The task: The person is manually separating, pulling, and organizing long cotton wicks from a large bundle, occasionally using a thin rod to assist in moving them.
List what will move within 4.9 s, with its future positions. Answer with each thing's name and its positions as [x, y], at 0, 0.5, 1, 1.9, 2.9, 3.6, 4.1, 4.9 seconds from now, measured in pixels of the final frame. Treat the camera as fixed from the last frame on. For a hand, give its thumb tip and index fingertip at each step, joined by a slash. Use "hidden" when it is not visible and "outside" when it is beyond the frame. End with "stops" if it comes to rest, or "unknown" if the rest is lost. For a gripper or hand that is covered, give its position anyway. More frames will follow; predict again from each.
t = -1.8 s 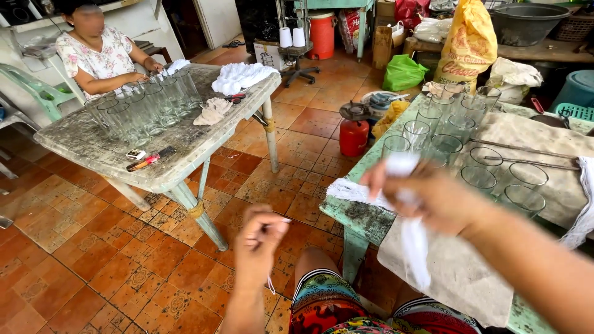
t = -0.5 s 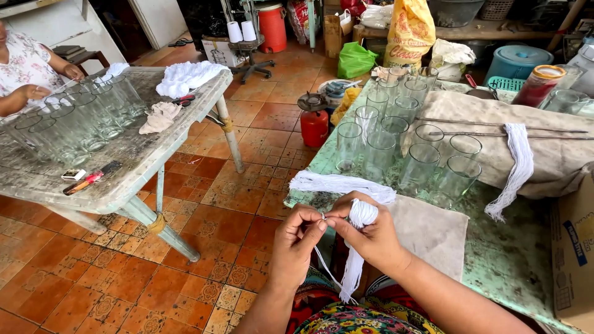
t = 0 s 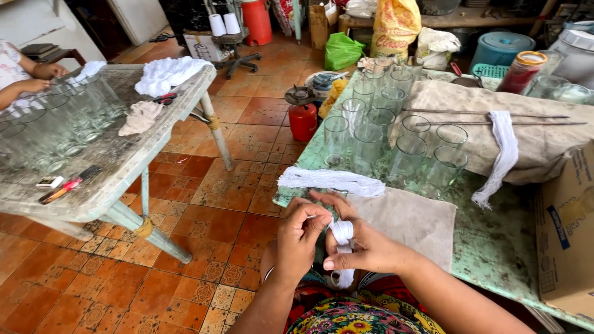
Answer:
looped bunch of white wicks: [343, 246] [470, 177] [416, 206] [416, 207] [468, 209] [435, 266] [468, 272] [491, 301]
left hand: [330, 222]/[329, 217] [378, 237]/[372, 241] [356, 196]/[353, 195] [341, 190]/[344, 185] [138, 189]/[147, 176] [395, 217]/[395, 216] [393, 219]/[392, 223] [386, 217]/[384, 217]
right hand: [324, 262]/[333, 253] [518, 113]/[525, 93] [364, 211]/[370, 183] [361, 212]/[373, 182] [471, 202]/[475, 191] [415, 240]/[413, 238] [488, 233]/[484, 230] [536, 267]/[530, 264]

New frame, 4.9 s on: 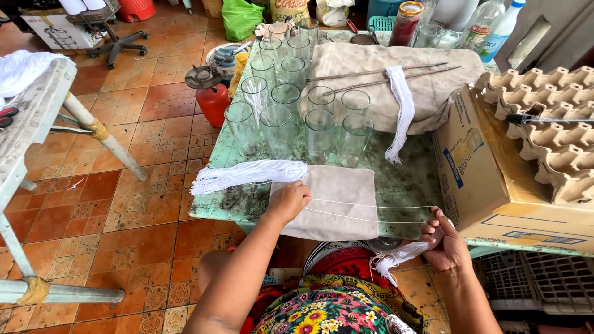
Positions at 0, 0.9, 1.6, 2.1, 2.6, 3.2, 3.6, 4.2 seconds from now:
looped bunch of white wicks: [410, 250] [425, 214] [287, 263] [287, 255] [286, 227] [291, 240] [279, 246] [385, 172]
left hand: [310, 199]/[309, 200] [245, 206]/[244, 209] [265, 234]/[268, 231] [285, 247]/[286, 243] [254, 232]/[252, 231] [264, 232]/[259, 240] [258, 228]/[262, 227] [303, 244]/[302, 249]
right hand: [438, 211]/[434, 209] [438, 183]/[436, 183] [273, 230]/[269, 228] [281, 230]/[273, 233] [272, 230]/[269, 229] [268, 228]/[269, 232] [264, 261]/[245, 209] [445, 118]/[457, 93]

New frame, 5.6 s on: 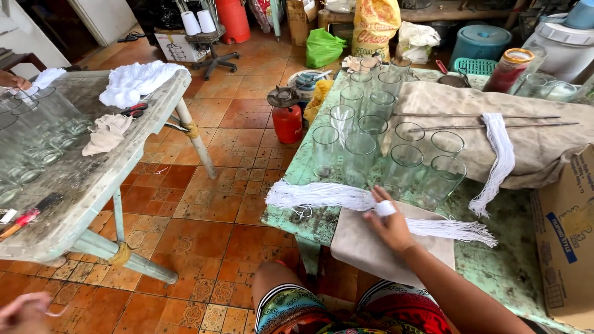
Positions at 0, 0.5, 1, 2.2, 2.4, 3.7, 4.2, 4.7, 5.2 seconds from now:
looped bunch of white wicks: [427, 227] [514, 279] [426, 289] [491, 304] [458, 295] [496, 306] [502, 301] [570, 260] [426, 251]
left hand: [44, 295]/[58, 282] [337, 278]/[344, 270] [401, 254]/[403, 239] [354, 225]/[353, 223] [440, 250]/[450, 230] [349, 220]/[349, 219] [341, 232]/[337, 233] [326, 217]/[327, 214] [385, 238]/[388, 235]
right hand: [367, 214]/[374, 190] [488, 267]/[493, 243] [407, 264]/[398, 249] [539, 274]/[534, 275] [451, 263]/[449, 264] [514, 266]/[505, 257] [520, 258]/[518, 250] [529, 228]/[553, 211] [391, 241]/[408, 212]

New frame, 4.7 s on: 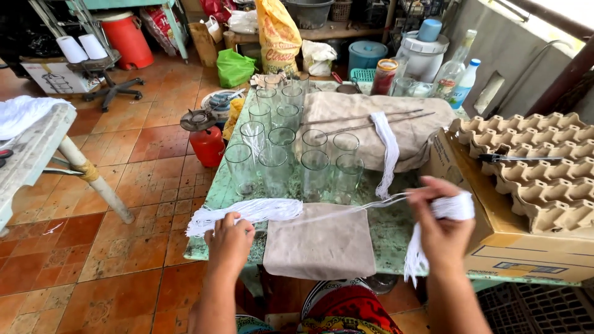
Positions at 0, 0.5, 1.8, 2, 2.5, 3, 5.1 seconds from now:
looped bunch of white wicks: [436, 218] [340, 240] [328, 245] [331, 245] [318, 260] [325, 273] hidden
thin rod: [362, 117] [362, 117] [362, 117] [362, 117] [362, 117] [362, 117] [376, 100]
left hand: [253, 232]/[254, 229] [306, 238]/[309, 235] [302, 239]/[303, 243] [304, 240]/[305, 244] [305, 249]/[307, 245] [321, 257]/[320, 261] [342, 112]/[338, 109]
right hand: [407, 200]/[419, 183] [310, 239]/[318, 209] [308, 237]/[308, 236] [311, 239]/[311, 240] [300, 285]/[300, 261] [314, 295]/[298, 256] unknown

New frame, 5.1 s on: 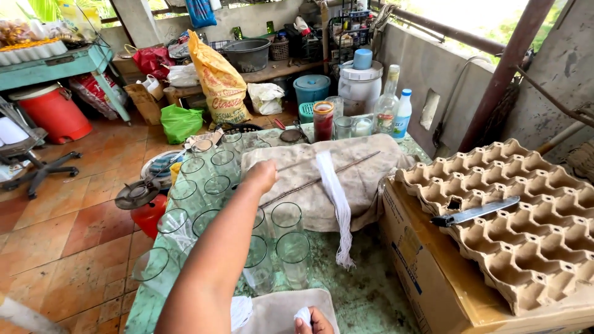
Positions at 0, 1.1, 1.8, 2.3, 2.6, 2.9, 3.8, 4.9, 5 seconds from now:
hank of white wicks: [340, 204] outside outside outside outside [250, 239] [259, 230] stops
thin rod: [311, 160] outside outside outside [144, 284] [197, 214] [194, 222] stops
thin rod: [320, 179] [320, 179] [320, 179] [320, 179] [320, 179] [320, 179] [320, 179] [311, 159] [281, 145]
left hand: [278, 176]/[274, 173] outside outside outside outside [155, 271]/[165, 248] [203, 316]/[210, 299] outside outside

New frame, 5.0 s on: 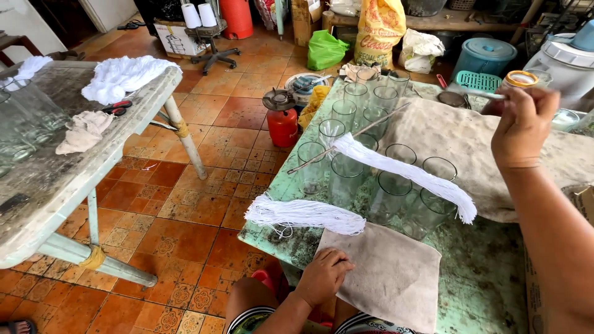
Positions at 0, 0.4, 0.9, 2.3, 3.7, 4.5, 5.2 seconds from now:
thin rod: [492, 96] [367, 188] [175, 214] hidden hidden [196, 201] [217, 150]
left hand: [346, 270]/[352, 267] [301, 263]/[314, 258] [219, 243]/[202, 233] [253, 257]/[258, 253] [254, 257]/[259, 254] [232, 242]/[236, 227] [244, 208]/[243, 209]
right hand: [511, 104]/[499, 99] [348, 248]/[322, 255] [352, 267]/[357, 242] [369, 269]/[370, 258] [368, 269]/[369, 258] [360, 254]/[355, 244] [336, 227]/[329, 222]

